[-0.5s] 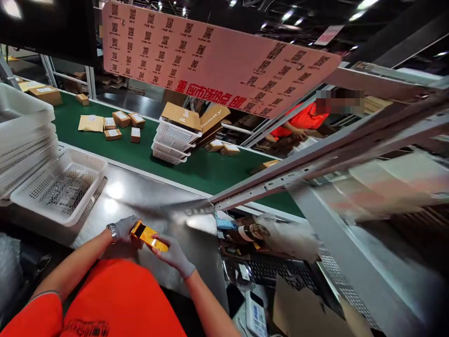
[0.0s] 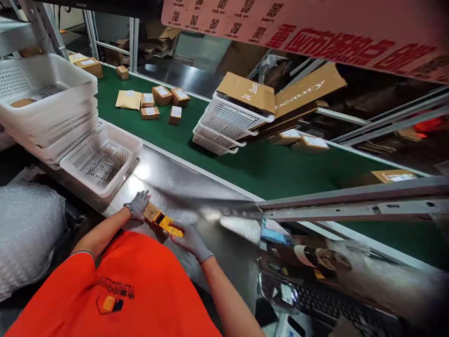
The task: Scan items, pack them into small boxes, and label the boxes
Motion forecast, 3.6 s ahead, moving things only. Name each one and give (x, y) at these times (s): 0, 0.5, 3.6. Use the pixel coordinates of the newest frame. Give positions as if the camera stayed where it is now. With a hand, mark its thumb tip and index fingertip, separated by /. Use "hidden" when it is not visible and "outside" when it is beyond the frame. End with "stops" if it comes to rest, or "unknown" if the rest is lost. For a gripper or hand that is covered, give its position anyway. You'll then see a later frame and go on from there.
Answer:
small cardboard box: (152, 213) (159, 222) (186, 206)
orange tape dispenser: (178, 229) (178, 233) (234, 232)
left hand: (144, 221)/(151, 200) (151, 227)/(159, 207) (186, 215)/(177, 216)

